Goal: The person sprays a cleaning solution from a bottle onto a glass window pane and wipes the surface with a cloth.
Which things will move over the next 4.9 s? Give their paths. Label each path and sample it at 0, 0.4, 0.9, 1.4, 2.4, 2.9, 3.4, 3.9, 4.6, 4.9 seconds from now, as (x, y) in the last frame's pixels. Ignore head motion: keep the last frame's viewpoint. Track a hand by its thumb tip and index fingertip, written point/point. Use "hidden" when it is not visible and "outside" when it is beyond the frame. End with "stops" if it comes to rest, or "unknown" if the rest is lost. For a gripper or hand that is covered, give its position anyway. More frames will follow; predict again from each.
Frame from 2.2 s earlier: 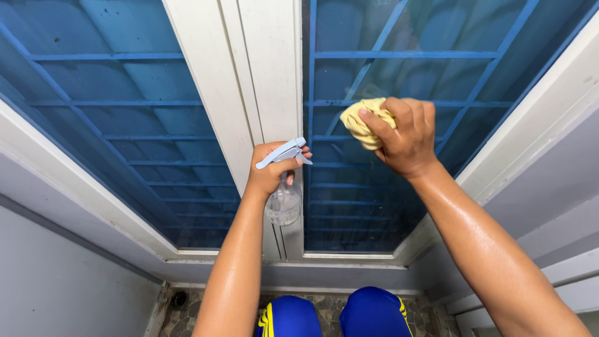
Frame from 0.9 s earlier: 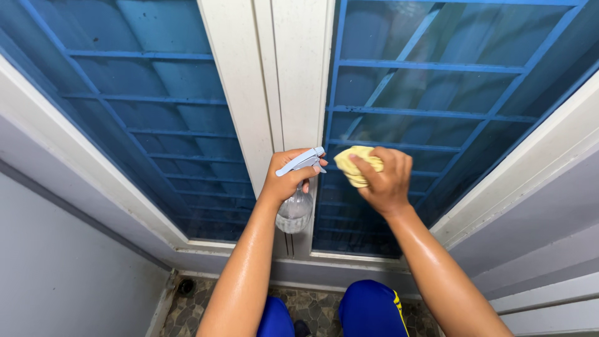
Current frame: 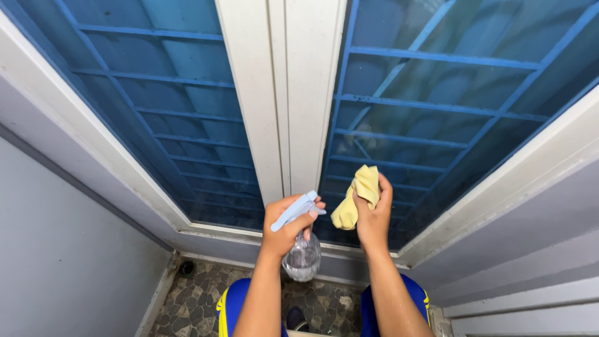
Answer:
clear spray bottle with light blue trigger: (300, 240) (309, 271) (303, 271) (301, 261) (302, 239) (300, 235) (303, 227) (298, 205) (295, 194) (298, 203)
yellow cleaning cloth: (358, 198) (351, 218) (354, 227) (366, 225) (448, 101) (394, 142) (367, 90) (439, 130) (364, 122) (398, 137)
left hand: (312, 212)/(317, 199) (322, 243)/(328, 233) (315, 243)/(320, 235) (314, 235)/(319, 228) (306, 213)/(313, 200) (305, 210)/(313, 199) (307, 203)/(314, 191) (308, 182)/(316, 170) (303, 170)/(310, 158) (305, 179)/(313, 168)
right hand: (356, 191)/(373, 173) (358, 212)/(367, 188) (375, 210)/(367, 197) (372, 216)/(382, 194) (422, 105)/(451, 80) (383, 155)/(376, 142) (352, 99)/(352, 79) (423, 131)/(436, 115) (355, 131)/(342, 119) (389, 146)/(381, 135)

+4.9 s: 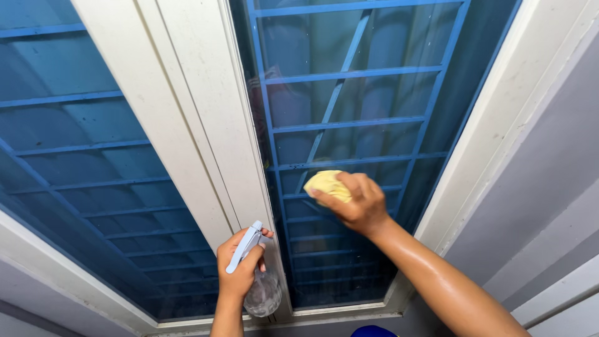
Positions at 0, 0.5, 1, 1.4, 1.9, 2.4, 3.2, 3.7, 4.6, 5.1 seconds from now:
clear spray bottle with light blue trigger: (257, 272) (273, 297) outside outside outside outside outside outside outside (264, 330)
yellow cleaning cloth: (328, 187) (342, 185) (335, 264) (319, 305) (322, 312) (337, 304) (353, 289) (361, 265) (350, 191) (345, 188)
left hand: (259, 245)/(266, 233) (277, 267)/(283, 251) (282, 313)/(286, 295) (290, 323)/(293, 307) (295, 334)/(298, 323) (296, 334)/(298, 318) (290, 326)/(292, 318) (284, 323)/(287, 313) (282, 312)/(285, 302) (271, 307)/(274, 295)
right hand: (325, 197)/(312, 190) (330, 200)/(334, 174) (341, 245)/(340, 239) (331, 280)/(319, 273) (312, 311)/(315, 289) (340, 285)/(336, 277) (370, 265)/(355, 258) (359, 261)/(364, 242) (338, 198)/(354, 181) (338, 199)/(347, 178)

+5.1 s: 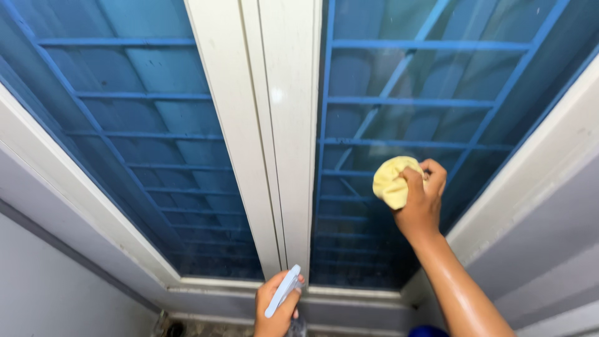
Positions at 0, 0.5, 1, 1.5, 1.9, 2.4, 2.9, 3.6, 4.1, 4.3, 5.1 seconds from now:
clear spray bottle with light blue trigger: (288, 310) (287, 301) (303, 311) (293, 302) (300, 300) (303, 245) (305, 252) (295, 265) (285, 269) (287, 267) (302, 260)
yellow cleaning cloth: (397, 182) (395, 186) (390, 194) (385, 206) (382, 179) (385, 197) (389, 199) stops
left hand: (298, 289)/(301, 277) (297, 281)/(301, 273) (318, 289)/(323, 281) (304, 279)/(309, 269) (311, 279)/(318, 269) (317, 228)/(322, 219) (320, 233)/(326, 226) (309, 246)/(315, 235) (298, 246)/(304, 235) (299, 244)/(306, 233) (319, 237)/(326, 228)
right hand: (386, 191)/(403, 170) (387, 187)/(400, 175) (383, 193)/(395, 182) (380, 206)/(391, 196) (373, 173)/(388, 168) (373, 189)/(387, 183) (375, 188)/(396, 186) (380, 187)/(399, 185) (384, 184)/(403, 187) (382, 184)/(402, 187) (377, 184)/(398, 186)

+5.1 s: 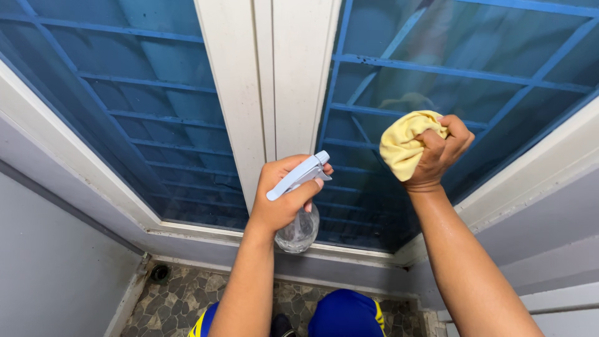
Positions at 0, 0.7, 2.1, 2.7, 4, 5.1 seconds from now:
left hand: (320, 181)/(328, 171) (306, 180)/(315, 166) (313, 176)/(322, 158) (314, 180)/(323, 163) (311, 186)/(321, 174) (316, 189)/(326, 179)

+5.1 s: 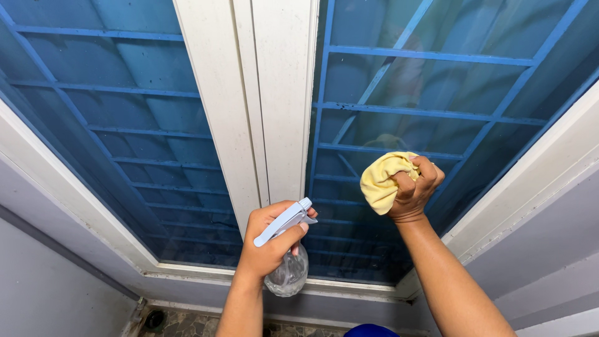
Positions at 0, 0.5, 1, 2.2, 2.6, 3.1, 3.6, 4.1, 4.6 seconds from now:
yellow cleaning cloth: (387, 181) (386, 181) (375, 140) (372, 166) (367, 203) (363, 201) (376, 153) (364, 209) (407, 170)
left hand: (304, 225)/(313, 215) (302, 224)/(311, 216) (297, 219)/(305, 206) (291, 219)/(299, 207) (294, 221)/(303, 209) (298, 218)/(305, 205) (302, 218)/(309, 207) stops
right hand: (378, 171)/(396, 174) (375, 170)/(392, 173) (368, 131)/(384, 123) (361, 164)/(377, 152) (358, 198)/(370, 190) (359, 198)/(365, 189) (362, 147)/(379, 135) (367, 209)/(360, 199) (398, 160)/(413, 156)

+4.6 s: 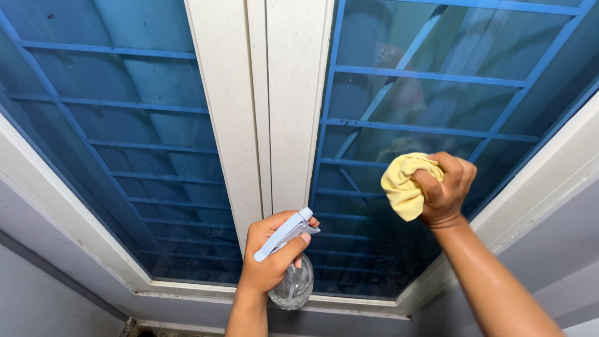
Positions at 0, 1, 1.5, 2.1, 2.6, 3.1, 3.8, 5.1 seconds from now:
clear spray bottle with light blue trigger: (289, 262) (296, 257) (301, 255) (300, 241) (299, 249) (295, 257) (292, 259) (291, 263)
yellow cleaning cloth: (409, 184) (410, 191) (407, 194) (409, 199) (414, 196) (403, 226) (358, 212) (352, 186)
left hand: (307, 235)/(315, 222) (309, 234)/(318, 221) (325, 232)/(333, 220) (320, 217)/(329, 203) (317, 222)/(325, 209) (311, 228)/(320, 215) (310, 233)/(319, 222) (309, 235)/(316, 225)
right hand: (399, 175)/(414, 171) (400, 180)/(418, 184) (402, 180)/(417, 188) (400, 188)/(419, 193) (401, 190)/(418, 187) (400, 220)/(401, 213) (353, 212)/(354, 204) (334, 194)/(352, 182)

